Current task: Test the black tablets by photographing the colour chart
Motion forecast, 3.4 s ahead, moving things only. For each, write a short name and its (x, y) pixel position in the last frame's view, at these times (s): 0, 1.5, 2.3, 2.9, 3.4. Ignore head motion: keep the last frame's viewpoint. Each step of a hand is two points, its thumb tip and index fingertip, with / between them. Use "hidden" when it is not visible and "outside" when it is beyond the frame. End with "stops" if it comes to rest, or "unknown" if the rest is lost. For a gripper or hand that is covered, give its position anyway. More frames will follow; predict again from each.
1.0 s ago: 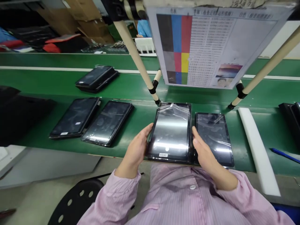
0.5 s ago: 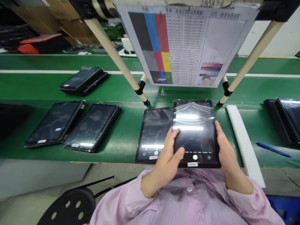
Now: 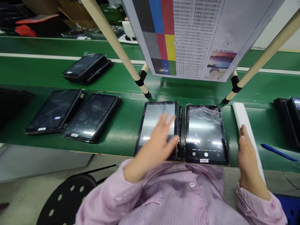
white foam strip: (248, 139) (214, 128) (214, 129) (214, 130) hidden
left hand: (176, 134)/(171, 115) (143, 162)/(151, 150) (201, 168)/(205, 158) (166, 168)/(176, 159) (160, 163)/(166, 154)
right hand: (239, 135)/(240, 125) (232, 133)/(221, 124) (230, 134)/(216, 126) (233, 137)/(217, 127) unknown

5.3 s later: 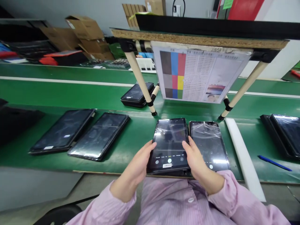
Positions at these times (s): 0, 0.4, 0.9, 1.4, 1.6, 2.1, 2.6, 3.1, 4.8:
black tablet with wrinkled film: (209, 146) (209, 146) (209, 146) (209, 146) (209, 146) (209, 146) (209, 146) (209, 147) (190, 115)
black tablet: (170, 145) (178, 119) (189, 112) (188, 112) (187, 117) (183, 132) (168, 145) (177, 142) (177, 142)
left hand: (159, 141)/(162, 139) (172, 156)/(143, 126) (184, 154)/(145, 126) (187, 155)/(148, 124) (155, 145)/(152, 126) (154, 141)/(153, 130) (155, 140)/(156, 135) (197, 169)/(193, 150) (189, 158)/(147, 127)
right hand: (184, 139)/(185, 132) (209, 134)/(195, 129) (215, 128)/(196, 122) (215, 128)/(197, 126) (217, 131)/(195, 129) (214, 132)/(217, 96) (229, 135)/(234, 120) (231, 154)/(229, 144) (220, 129)/(200, 118)

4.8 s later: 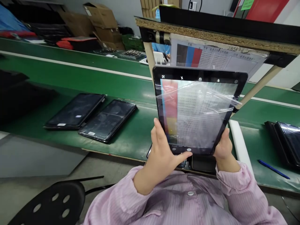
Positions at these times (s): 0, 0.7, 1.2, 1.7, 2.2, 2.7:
black tablet with wrinkled film: (197, 111) (196, 110) (201, 128) (214, 139) (209, 146) (209, 146)
left hand: (192, 150)/(157, 116) (186, 145)/(158, 116) (176, 128)/(173, 120) (198, 130)/(194, 126) (183, 137)/(184, 125) (167, 139)/(171, 134)
right hand: (225, 127)/(205, 115) (226, 126)/(202, 120) (236, 135)/(235, 108) (251, 129)/(239, 115) (220, 139)/(211, 134) (224, 147)/(216, 140)

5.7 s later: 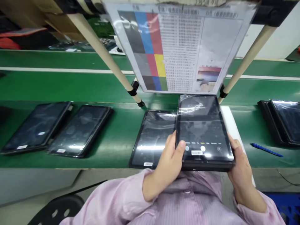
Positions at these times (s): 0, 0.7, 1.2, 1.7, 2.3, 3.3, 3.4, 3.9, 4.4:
black tablet: (202, 130) (196, 132) (151, 138) stops
black tablet: hidden hidden (200, 135) (200, 135) (199, 132) (193, 137) stops
white foam strip: (235, 137) (235, 137) (235, 137) (235, 137) (235, 137) (235, 137) (234, 140) (227, 133) (216, 123)
left hand: (183, 137)/(184, 130) (179, 143)/(177, 125) (129, 141)/(135, 130) (187, 161)/(187, 138) (187, 150)/(187, 136) (161, 167)/(165, 156) (155, 168)/(155, 157) (175, 166)/(172, 155) (177, 165)/(174, 148)

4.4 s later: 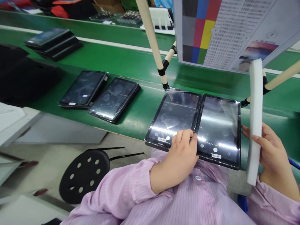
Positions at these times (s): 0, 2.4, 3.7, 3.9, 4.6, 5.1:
white foam strip: (256, 121) (224, 125) (232, 129) (232, 130) (265, 145) (263, 144)
left hand: (195, 153)/(196, 136) (164, 156)/(172, 149) unknown
right hand: (249, 132)/(251, 120) (250, 141)/(244, 127) (258, 143)/(250, 130) (256, 143)/(248, 130) (286, 164)/(279, 150) (257, 147)/(262, 143)

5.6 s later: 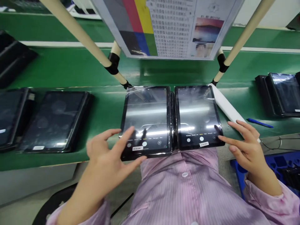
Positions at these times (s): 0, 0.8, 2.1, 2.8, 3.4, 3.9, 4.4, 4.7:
black tablet: (146, 121) (145, 120) (144, 120) (177, 84) (174, 80) (166, 87) (154, 111) (153, 117)
left hand: (142, 151)/(135, 130) (112, 138)/(119, 121) (104, 134)/(122, 117) (165, 144)/(96, 111) (167, 139)/(90, 113) (122, 149)/(102, 109) (111, 138)/(102, 117) (103, 142)/(105, 119)
right hand: (229, 142)/(219, 138) (223, 141)/(215, 130) (169, 133)/(169, 114) (214, 94)/(181, 88) (210, 93)/(178, 87) (209, 95)/(179, 87) (207, 107)/(215, 19) (215, 102)/(208, 54)

